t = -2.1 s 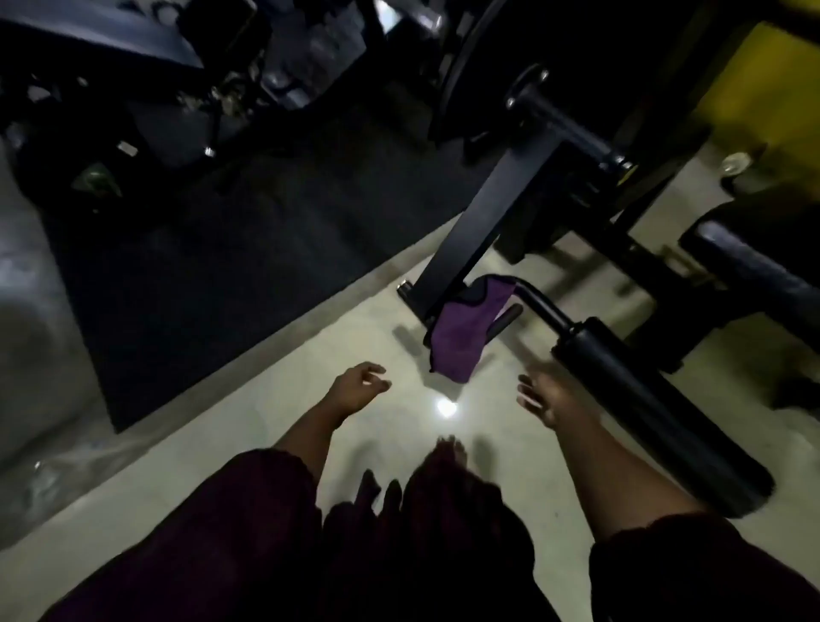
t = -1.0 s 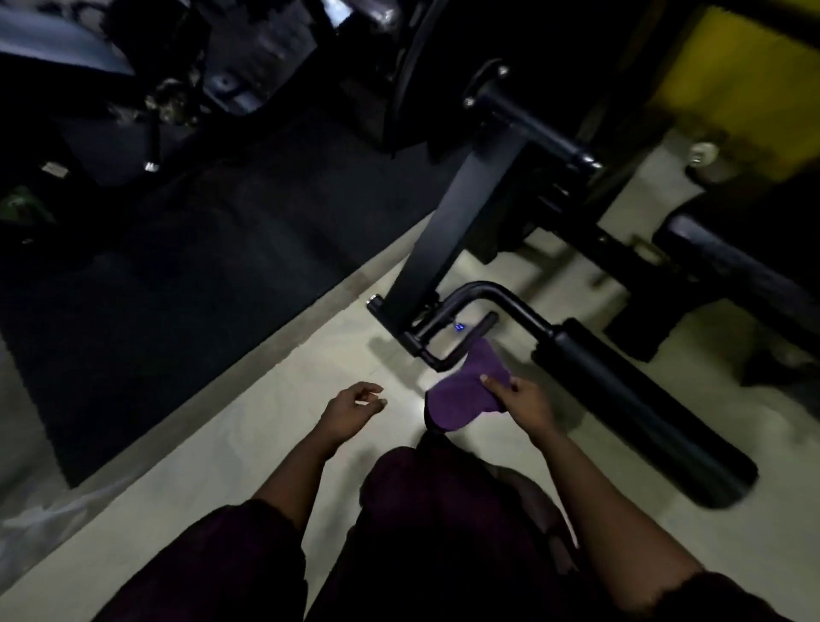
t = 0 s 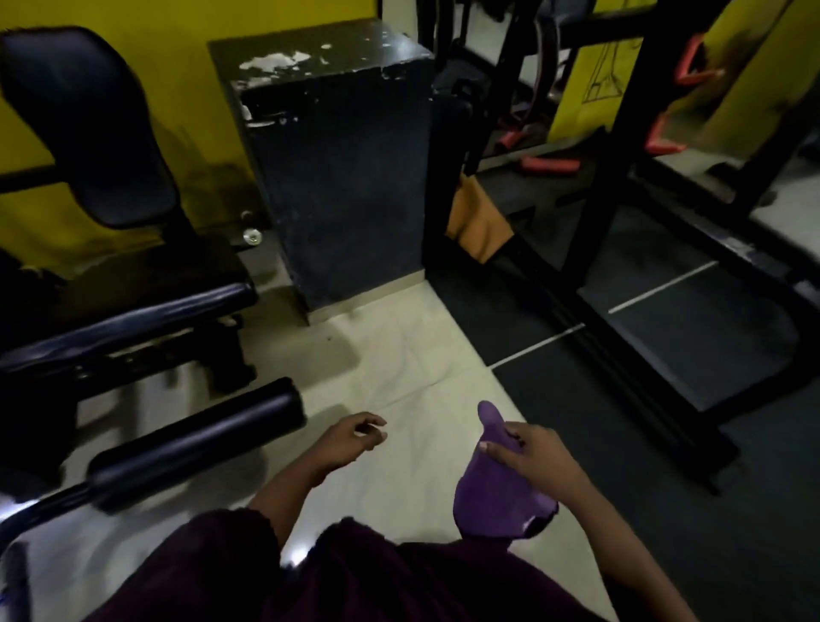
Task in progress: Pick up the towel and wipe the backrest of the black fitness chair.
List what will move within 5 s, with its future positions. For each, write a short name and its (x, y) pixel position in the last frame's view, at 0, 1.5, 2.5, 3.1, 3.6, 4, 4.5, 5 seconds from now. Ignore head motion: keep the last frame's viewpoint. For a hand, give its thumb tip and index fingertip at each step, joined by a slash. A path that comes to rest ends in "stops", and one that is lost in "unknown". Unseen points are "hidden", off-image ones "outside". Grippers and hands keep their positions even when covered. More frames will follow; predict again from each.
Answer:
purple towel with black trim: (500, 485) (123, 155) (85, 190) (43, 131) (106, 150) (86, 150) (45, 79) (22, 12)
left hand: (388, 430)/(391, 423) (80, 189)/(101, 206) (60, 198)/(60, 213) (1, 114)/outside (42, 147)/(44, 168) (50, 131)/(69, 140) outside (3, 89)/outside
right hand: (483, 437)/(514, 453) (86, 119)/(84, 135) (80, 162)/(73, 171) (18, 59)/outside (86, 136)/(77, 139) (70, 133)/(54, 125) (54, 94)/(32, 59) (54, 41)/(13, 18)

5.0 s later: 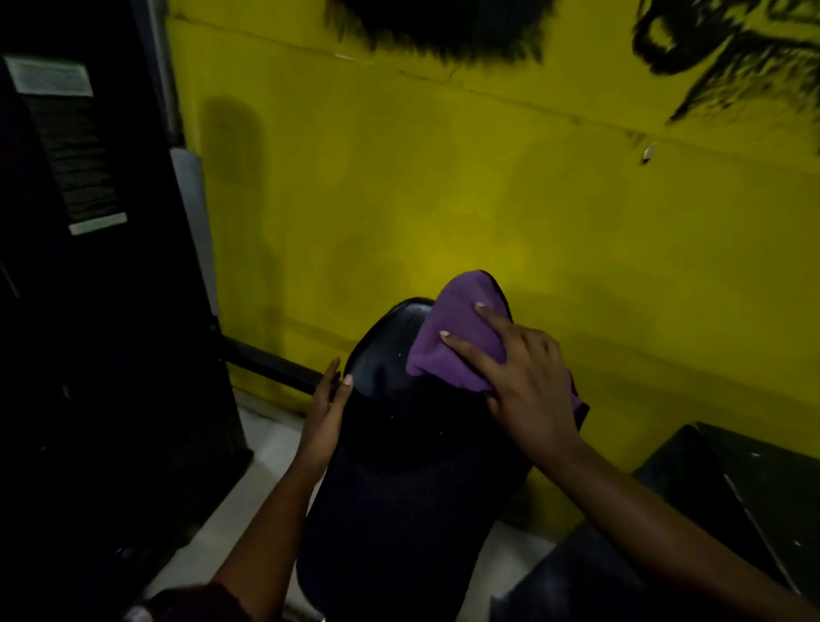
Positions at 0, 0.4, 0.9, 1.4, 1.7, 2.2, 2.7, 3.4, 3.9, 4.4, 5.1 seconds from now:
purple towel with black trim: (480, 344) (467, 368) (453, 388) (427, 385) (479, 368) (489, 444) (448, 373) (417, 363) (391, 509) (477, 406) (437, 475)
left hand: (348, 372)/(339, 352) (353, 381)/(346, 353) (356, 386)/(342, 354) (348, 390)/(343, 362) (355, 389)/(343, 356) (361, 393)/(341, 358) (356, 419)/(338, 381) (345, 420)/(339, 388) (312, 448)/(326, 434) (339, 458)/(344, 437) (336, 478)/(336, 439)
right hand: (480, 374)/(450, 323) (418, 399)/(411, 335) (432, 404)/(405, 354) (404, 420)/(373, 377) (449, 396)/(411, 367) (450, 471)/(433, 423) (411, 389)/(398, 340) (388, 384)/(366, 342) (367, 526)/(338, 503) (444, 427)/(420, 389) (406, 486)/(380, 451)

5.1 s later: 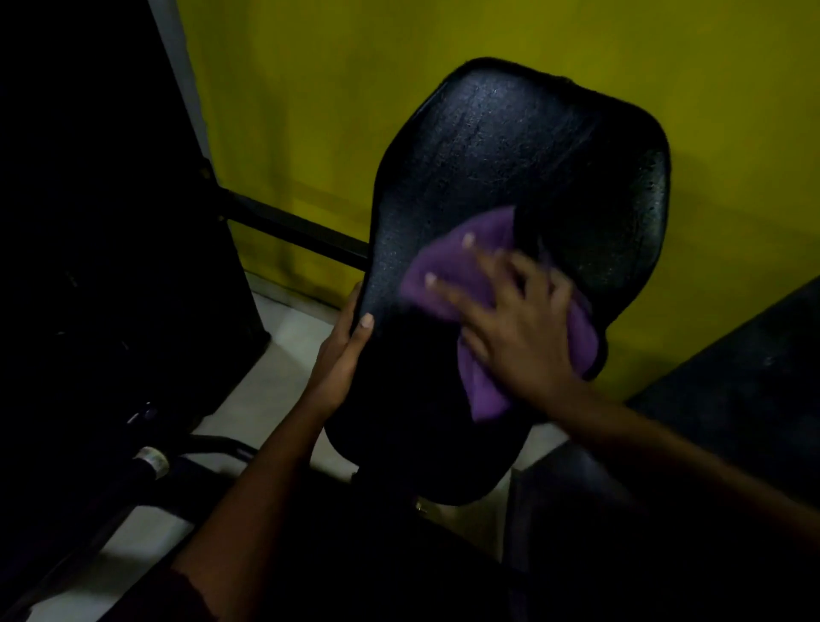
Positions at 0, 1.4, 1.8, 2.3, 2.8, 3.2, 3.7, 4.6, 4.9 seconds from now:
purple towel with black trim: (502, 312) (489, 423) (440, 460) (383, 420) (475, 492) (419, 450) (482, 298) (486, 175) (442, 153)
left hand: (370, 311)/(366, 277) (345, 370)/(344, 343) (336, 363)/(348, 349) (279, 388)/(309, 371) (322, 393)/(343, 382) (337, 337)/(365, 336) (359, 292)/(379, 307) (361, 233)/(385, 252) (373, 242)/(379, 255)
right hand: (458, 328)/(428, 280) (445, 421)/(428, 381) (400, 463)/(366, 439) (346, 444)/(320, 405) (441, 521)/(426, 504) (389, 469)/(358, 448) (455, 316)/(418, 281) (440, 205)/(401, 170) (400, 175)/(388, 147)

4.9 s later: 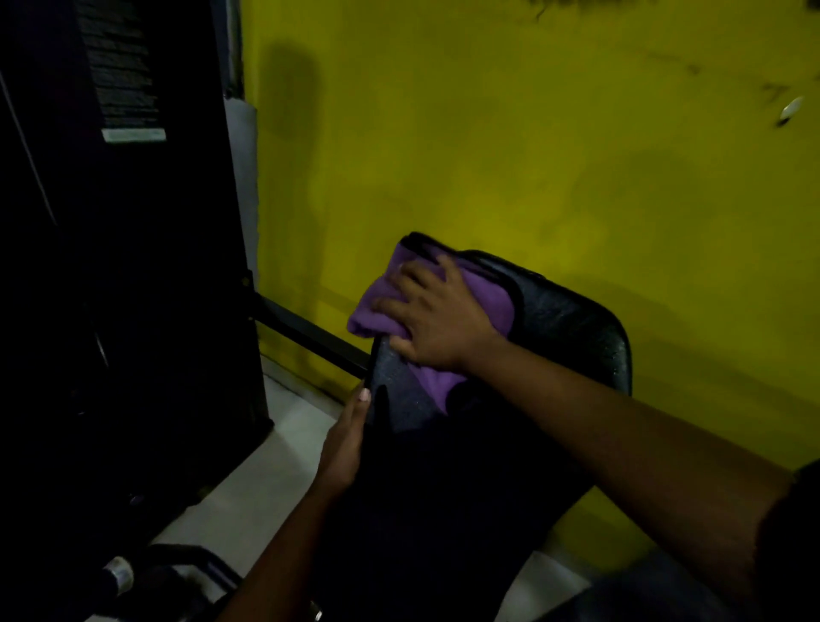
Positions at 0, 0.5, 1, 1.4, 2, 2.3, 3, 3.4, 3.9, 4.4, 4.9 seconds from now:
purple towel with black trim: (436, 314) (553, 308) (595, 391) (539, 498) (545, 406) (490, 431) (449, 515) (403, 578) outside hidden hidden
left hand: (366, 386)/(376, 386) (371, 383)/(375, 381) (371, 386)/(373, 380) (372, 389)/(374, 373) (369, 397)/(371, 378) (344, 430)/(362, 411) (317, 474)/(345, 452) (314, 492)/(338, 469) outside unknown
right hand: (396, 332)/(392, 302) (492, 289)/(512, 239) (602, 351)/(638, 340) (553, 474)/(601, 489) (490, 404)/(516, 341) (432, 445)/(432, 384) (406, 541)/(377, 494) (372, 619)/(340, 565) outside unknown

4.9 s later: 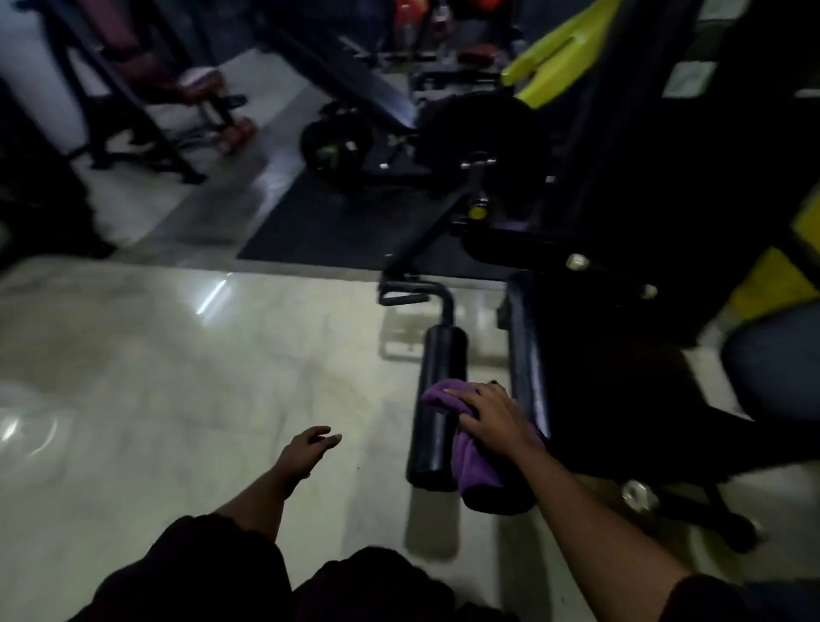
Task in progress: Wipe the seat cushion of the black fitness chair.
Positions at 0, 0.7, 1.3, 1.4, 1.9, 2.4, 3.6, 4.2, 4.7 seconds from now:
purple towel with black trim: (479, 439) (284, 309) (303, 171) (303, 152) (314, 98) (329, 54) (291, 18) (289, 17) (284, 22)
left hand: (346, 433)/(335, 430) (159, 322)/(161, 324) (225, 157)/(227, 160) (233, 142)/(234, 145) (267, 85)/(269, 88) (290, 53)/(289, 57) (293, 23)/(280, 33) stops
right hand: (459, 416)/(445, 388) (263, 288)/(254, 276) (291, 153)/(286, 143) (293, 140)/(287, 130) (308, 85)/(305, 78) (325, 44)/(325, 45) (287, 19)/(278, 11) (285, 16)/(276, 12) (280, 22)/(270, 16)

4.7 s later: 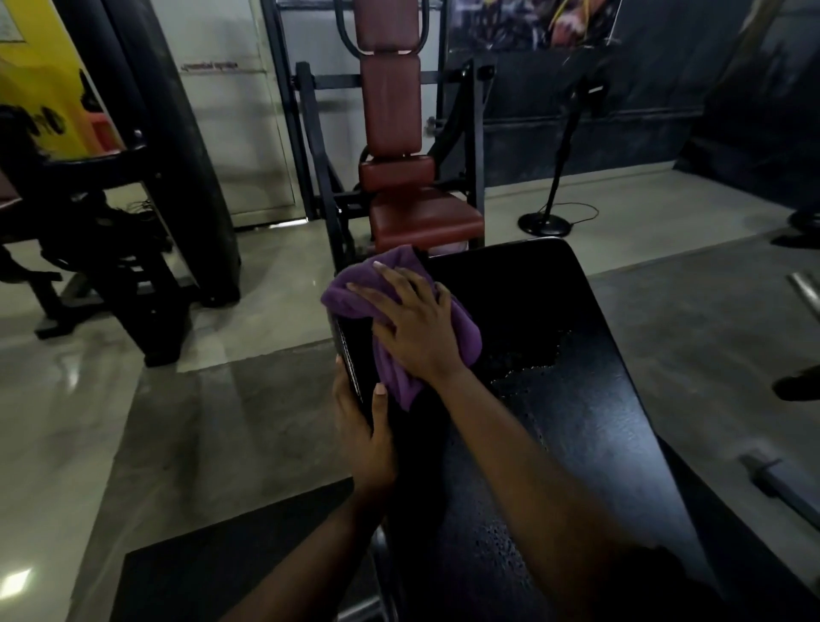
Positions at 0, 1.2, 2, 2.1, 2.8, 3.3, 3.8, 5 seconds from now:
purple towel with black trim: (405, 321) (557, 309) (462, 448) (501, 500) (529, 389) (616, 483) (651, 458) outside
left hand: (376, 384)/(348, 356) (454, 344)/(459, 304) (401, 378)/(427, 354) (402, 380)/(422, 358) (433, 395)/(456, 365) (455, 413)/(483, 382) (455, 415)/(486, 383) (425, 517)/(482, 468)
right hand: (380, 322)/(364, 284) (544, 292)/(566, 263) (460, 423)/(512, 404) (501, 461)/(545, 454) (521, 358)/(552, 336) (617, 422)/(645, 403) (647, 427)/(674, 415) outside

